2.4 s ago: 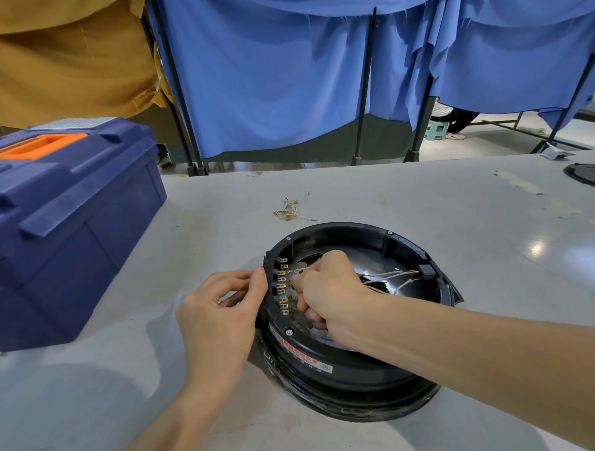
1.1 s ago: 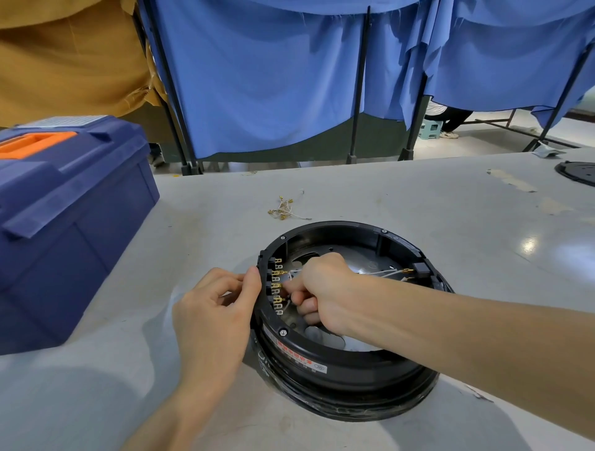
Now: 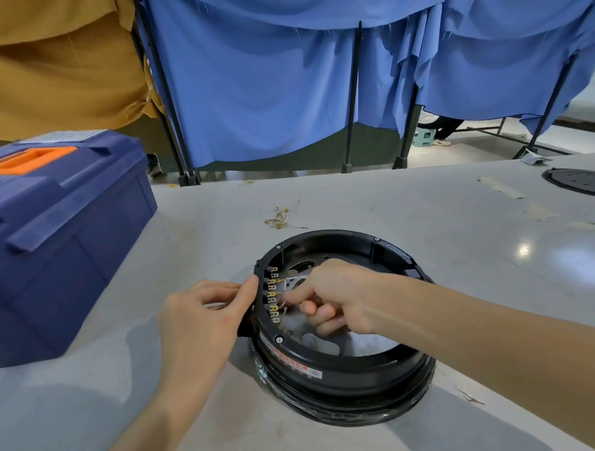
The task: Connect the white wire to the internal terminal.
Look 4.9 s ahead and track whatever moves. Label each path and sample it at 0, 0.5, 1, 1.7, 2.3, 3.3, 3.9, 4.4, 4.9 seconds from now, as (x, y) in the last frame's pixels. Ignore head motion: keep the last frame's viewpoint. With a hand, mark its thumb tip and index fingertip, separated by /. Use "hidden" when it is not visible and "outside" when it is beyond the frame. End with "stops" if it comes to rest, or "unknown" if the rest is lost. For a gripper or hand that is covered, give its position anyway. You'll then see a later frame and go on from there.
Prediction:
left hand: (255, 277)/(256, 288) (271, 280)/(260, 296) (269, 281)/(260, 307) (269, 281)/(260, 304) (267, 282)/(262, 306) (266, 282)/(262, 310) (268, 282)/(260, 309) (270, 283)/(262, 311) (278, 292)/(244, 329)
right hand: (286, 303)/(286, 298) (286, 312)/(290, 304) (289, 312)/(292, 308) (289, 308)/(284, 307) (286, 309)/(286, 309) (294, 303)/(288, 305) (279, 310)/(289, 309) (288, 303)/(287, 304) (293, 323)/(285, 324)

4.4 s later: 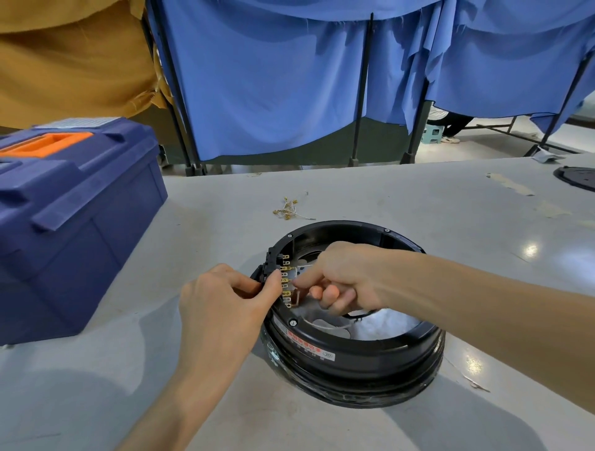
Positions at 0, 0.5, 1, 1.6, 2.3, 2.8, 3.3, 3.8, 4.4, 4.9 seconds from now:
long white wire with several brass connectors: (297, 294) (296, 289) (297, 295) (297, 292) (298, 291) (296, 292) (298, 293) (299, 292) (298, 290) (266, 310)
left hand: (282, 269)/(274, 295) (290, 278)/(256, 313) (284, 278)/(263, 312) (283, 276)/(258, 312) (283, 276)/(260, 311) (281, 277)/(260, 310) (280, 278)/(259, 312) (280, 277)/(257, 312) (279, 276)/(258, 312) (281, 259)/(269, 247)
right hand: (298, 289)/(298, 290) (303, 309)/(296, 309) (303, 309)/(303, 312) (304, 307)/(302, 311) (299, 307)/(298, 309) (309, 310)/(302, 311) (309, 311)/(298, 315) (312, 310)/(311, 313) (313, 312)/(303, 311) (341, 196)/(340, 218)

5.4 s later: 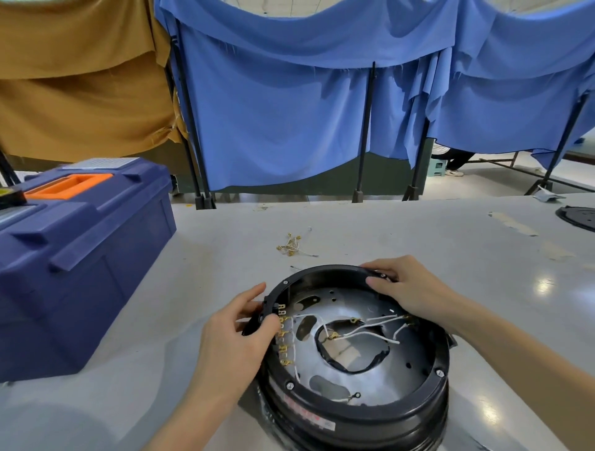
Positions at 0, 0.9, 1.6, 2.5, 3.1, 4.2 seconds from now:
round black cooker base: (353, 358) (325, 357) stops
white wire with brass end terminal: hidden (304, 266) (307, 265) (311, 263) (296, 322) (292, 317)
left hand: (277, 315)/(271, 285) (255, 311)/(256, 288) (245, 307)/(250, 284) (264, 292)/(245, 258) (259, 292)/(263, 282) (272, 306)/(271, 293)
right hand: (368, 278)/(354, 277) (331, 254)/(322, 259) (318, 249)/(315, 261) (330, 269)/(321, 261) (339, 315)/(334, 307) (275, 305)/(279, 302)

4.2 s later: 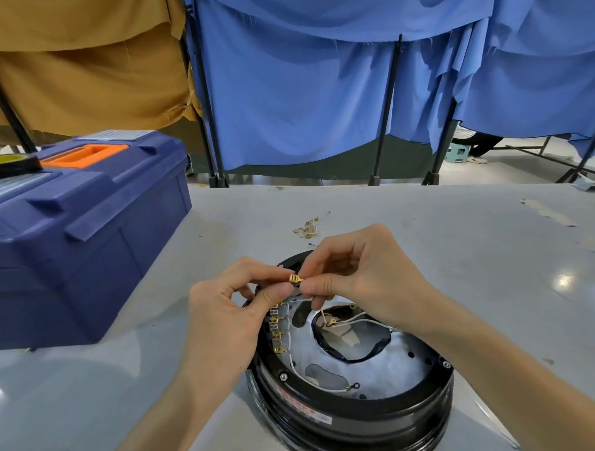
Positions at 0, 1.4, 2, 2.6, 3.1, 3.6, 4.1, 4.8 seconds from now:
white wire with brass end terminal: (318, 299) (316, 307) (316, 316) (282, 299) (281, 299) (280, 299) (318, 312) (330, 300)
left hand: (296, 287)/(295, 273) (267, 274)/(263, 302) (266, 276)/(259, 310) (266, 275)/(257, 311) (267, 275)/(258, 309) (265, 279)/(257, 312) (266, 281)/(258, 313) (270, 281)/(276, 267)
right hand: (299, 286)/(303, 283) (296, 290)/(300, 294) (289, 296)/(290, 299) (292, 298)/(289, 301) (292, 299)/(289, 301) (287, 296)/(284, 299) (284, 296)/(282, 297) (339, 227)/(328, 231)

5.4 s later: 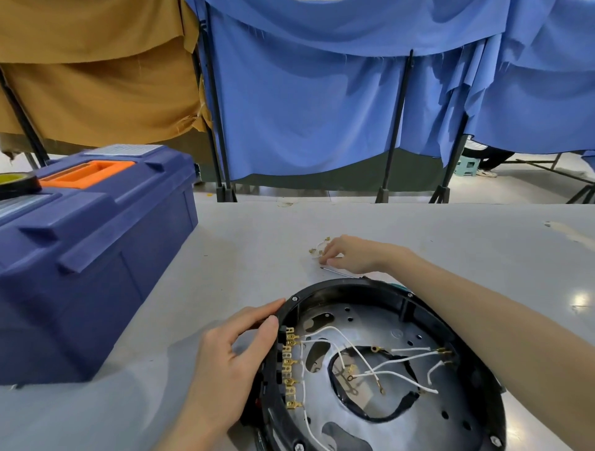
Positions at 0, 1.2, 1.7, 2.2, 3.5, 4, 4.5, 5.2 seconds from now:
short white wire with brass connectors: (321, 253) (318, 284) (312, 333) (317, 341) (337, 356) (336, 369) (325, 375) (323, 380)
left hand: (273, 321)/(289, 305) (290, 316)/(283, 286) (287, 316)/(297, 316) (297, 322)/(307, 333) (309, 327)/(307, 332) (289, 310)/(304, 316) (310, 342)/(309, 345) (309, 341)/(314, 332)
right hand: (327, 259)/(321, 265) (330, 294)/(312, 277) (307, 323)/(306, 322) (310, 331)/(312, 342) (334, 341)/(332, 323) (325, 341)/(327, 351) (320, 352)/(323, 362) (322, 357)/(323, 362)

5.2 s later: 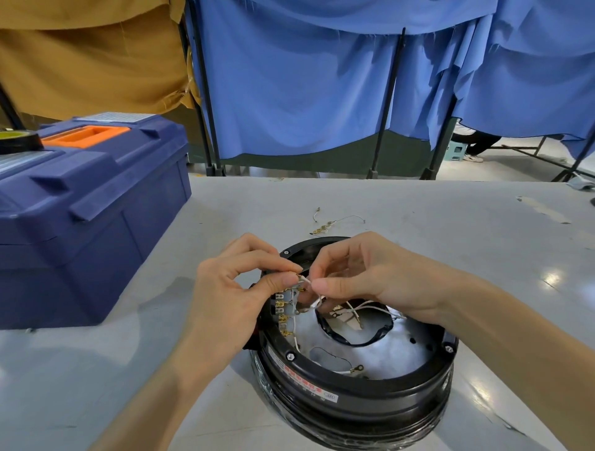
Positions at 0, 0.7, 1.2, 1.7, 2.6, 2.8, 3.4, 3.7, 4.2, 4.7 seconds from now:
short white wire with brass connectors: (311, 285) (310, 260) (320, 276) (305, 285) (300, 290) stops
left hand: (300, 275)/(304, 267) (299, 266)/(298, 259) (260, 237)/(256, 245) (269, 265)/(256, 304) (272, 268)/(249, 313) (273, 268)/(250, 313) (273, 268)/(249, 315) (272, 267)/(252, 312) stops
right hand: (311, 289)/(311, 292) (310, 265)/(315, 204) (313, 280)/(318, 291) (302, 304)/(302, 304) (290, 299)/(290, 306) (291, 301)/(289, 304) (289, 303)/(287, 305) (289, 303)/(285, 302) (292, 306)/(287, 302) (294, 306)/(298, 305)

